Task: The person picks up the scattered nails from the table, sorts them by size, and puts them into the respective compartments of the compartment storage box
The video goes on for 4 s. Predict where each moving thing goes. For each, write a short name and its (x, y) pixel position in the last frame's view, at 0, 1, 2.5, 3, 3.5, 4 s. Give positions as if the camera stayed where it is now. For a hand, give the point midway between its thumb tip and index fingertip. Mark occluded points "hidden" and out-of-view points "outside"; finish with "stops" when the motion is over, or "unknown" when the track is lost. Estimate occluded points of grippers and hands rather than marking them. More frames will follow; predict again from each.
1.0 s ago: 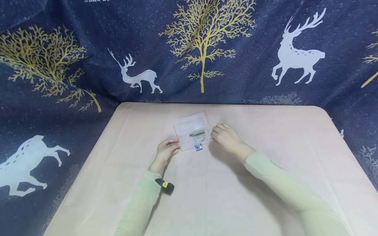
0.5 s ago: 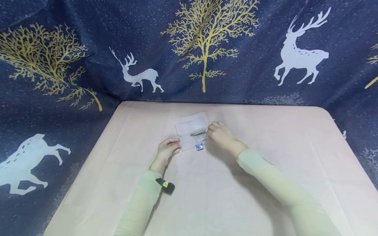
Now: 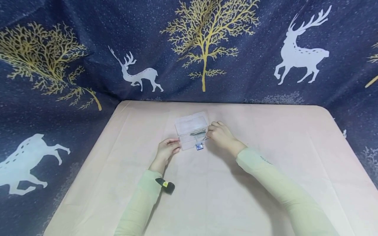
small metal nail: hidden hidden (232, 140) (231, 138) (229, 135) (219, 131)
right hand: (208, 136) (227, 142) (235, 140) (236, 138) (233, 133) (222, 130)

